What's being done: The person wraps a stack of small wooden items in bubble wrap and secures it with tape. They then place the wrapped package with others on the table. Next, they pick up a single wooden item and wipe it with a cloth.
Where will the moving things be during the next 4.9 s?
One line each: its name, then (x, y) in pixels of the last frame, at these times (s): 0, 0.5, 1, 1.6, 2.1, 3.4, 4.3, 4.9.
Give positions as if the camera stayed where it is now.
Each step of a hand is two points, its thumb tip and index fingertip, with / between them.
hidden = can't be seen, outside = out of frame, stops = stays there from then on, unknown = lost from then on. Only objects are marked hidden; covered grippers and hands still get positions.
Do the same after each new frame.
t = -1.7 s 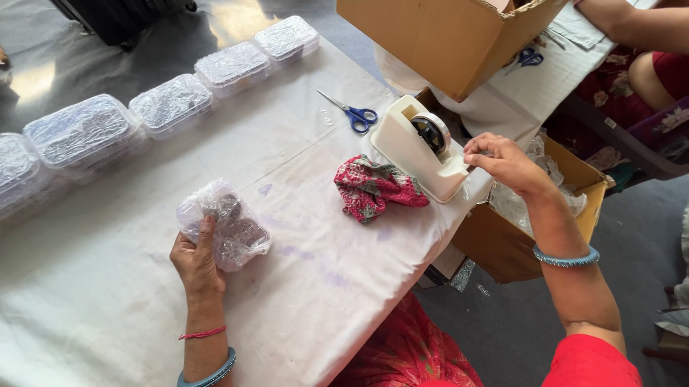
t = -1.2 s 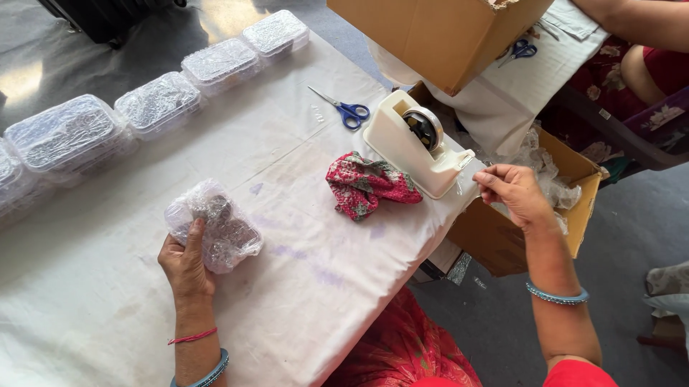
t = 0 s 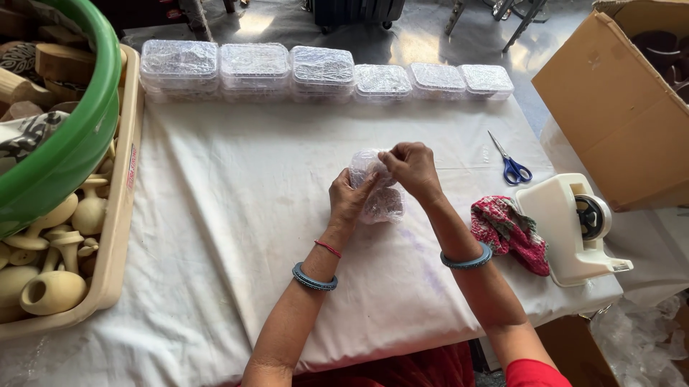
right hand: (382, 153)/(387, 164) (407, 171)/(396, 157) (402, 172)/(396, 158) (399, 187)/(412, 163) (399, 177)/(392, 159) (391, 181)/(386, 163) (421, 142)/(419, 144) (395, 157)/(394, 150)

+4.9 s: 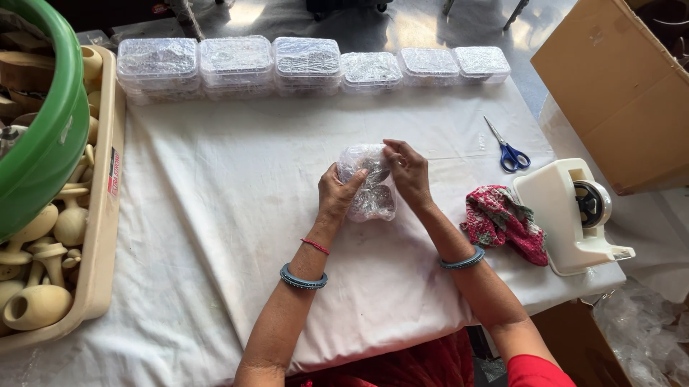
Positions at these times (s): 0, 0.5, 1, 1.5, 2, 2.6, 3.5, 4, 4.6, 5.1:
left hand: (367, 171)/(358, 165) (366, 171)/(358, 163) (354, 164)/(359, 161) (358, 170)/(356, 164) (355, 170)/(356, 161) (356, 170)/(353, 162) (348, 169)/(349, 162) (356, 166)/(354, 166) stops
right hand: (385, 150)/(385, 142) (381, 160)/(380, 145) (392, 158)/(381, 146) (459, 199)/(461, 179) (623, 242)/(616, 238) (632, 243)/(623, 242) (519, 245)/(513, 240) (378, 152)/(379, 155) (382, 160)/(393, 156) (380, 161)/(389, 164)

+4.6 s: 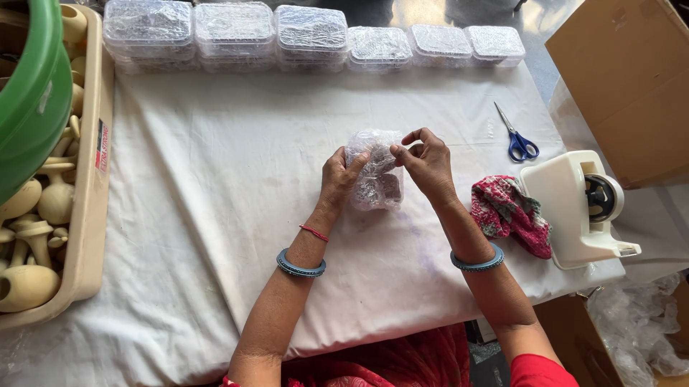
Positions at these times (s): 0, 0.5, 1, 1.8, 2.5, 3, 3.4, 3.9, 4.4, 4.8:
wrapped clear plastic box of wooden blocks: (375, 170) (373, 171) (370, 169) (362, 154) (357, 141) (372, 146) (387, 154) (385, 154) (383, 159) (381, 161)
left hand: (367, 154)/(365, 154) (365, 156)/(363, 153) (362, 155)/(360, 150) (348, 147)/(349, 137) (349, 142)/(309, 133) (352, 144)/(318, 127) (401, 156)/(373, 113) (403, 147)/(381, 125) (391, 148)/(394, 123) (394, 165)/(397, 130)
right hand: (393, 148)/(404, 144) (391, 149)/(400, 152) (389, 160)/(409, 168) (386, 165)/(384, 140) (386, 172)/(386, 132) (396, 158)/(399, 125) (404, 158)/(401, 125) (406, 167)/(406, 120) (393, 155)/(394, 149) (394, 154)/(399, 146)

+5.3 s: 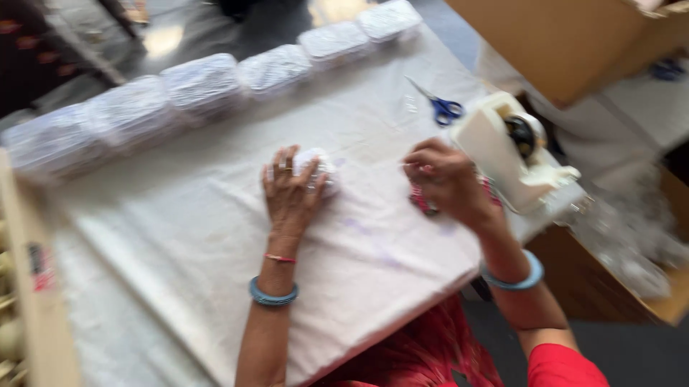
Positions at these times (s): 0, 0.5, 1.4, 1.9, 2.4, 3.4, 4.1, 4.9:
wrapped clear plastic box of wooden blocks: (310, 174) (316, 175) (315, 175) (316, 175) (315, 176) (311, 174) (315, 175) (304, 149)
left hand: (325, 176)/(316, 161) (340, 196)/(317, 160) (339, 196)/(320, 159) (341, 198)/(321, 162) (339, 194)/(319, 159) (337, 193)/(316, 157) (336, 191)/(316, 155) (254, 162)/(251, 151)
right hand: (406, 173)/(407, 167) (573, 171)/(569, 168) (583, 203)/(585, 204) (581, 225)/(589, 226) (322, 158)/(326, 155) (318, 152)/(340, 129) (320, 155)/(333, 144) (333, 146)/(333, 120)

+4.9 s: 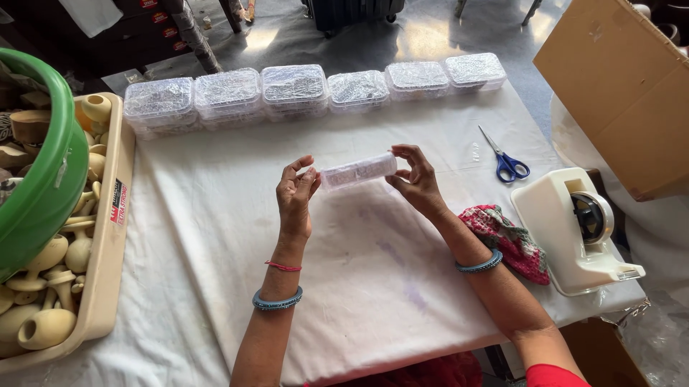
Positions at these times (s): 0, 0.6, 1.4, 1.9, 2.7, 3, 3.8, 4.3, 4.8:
wrapped clear plastic box of wooden blocks: (358, 171) (352, 188) (363, 196) (352, 177) (361, 180) (366, 198) (348, 180) (371, 187) (368, 183)
left hand: (312, 171)/(311, 160) (329, 186)/(318, 170) (345, 203)/(333, 180) (327, 185)/(325, 169) (337, 190)/(340, 178) (347, 193)/(356, 187) (342, 193)/(339, 183) (333, 192)/(343, 189) (339, 191)/(344, 189)
right hand: (385, 176)/(392, 152) (374, 195)/(381, 161) (382, 186)/(377, 160) (376, 176)/(374, 162) (383, 170)/(377, 155) (380, 171)/(372, 169) (375, 182)/(369, 169) (398, 173)/(388, 164) (392, 170)/(396, 159)

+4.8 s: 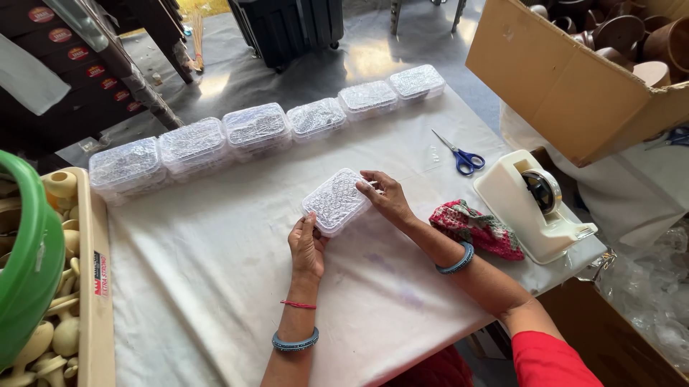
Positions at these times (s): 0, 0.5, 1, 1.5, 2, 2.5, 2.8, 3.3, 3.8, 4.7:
wrapped clear plastic box of wooden blocks: (338, 201) (336, 205) (335, 210) (340, 217) (286, 183) (130, 146) (119, 152) (119, 151) stops
red patterned cloth: (476, 228) (476, 228) (476, 228) (476, 228) (476, 228) (476, 228) (476, 228) (476, 228) (476, 228) (462, 235)
left hand: (312, 214)/(317, 210) (311, 213)/(316, 206) (304, 215)/(312, 209) (310, 213)/(319, 209) (282, 228)/(292, 219) (312, 238)/(316, 232) (313, 237)/(317, 232) (312, 237)/(315, 234) (315, 238)/(318, 232) (306, 243)/(307, 233)
right hand: (359, 184)/(361, 172) (355, 196)/(355, 176) (364, 204)/(360, 168) (360, 239)/(342, 193) (314, 201)/(294, 161) (165, 164)/(144, 123) (153, 165)/(132, 129) (151, 168)/(131, 137) (240, 199)/(227, 178) (445, 257)/(455, 220)

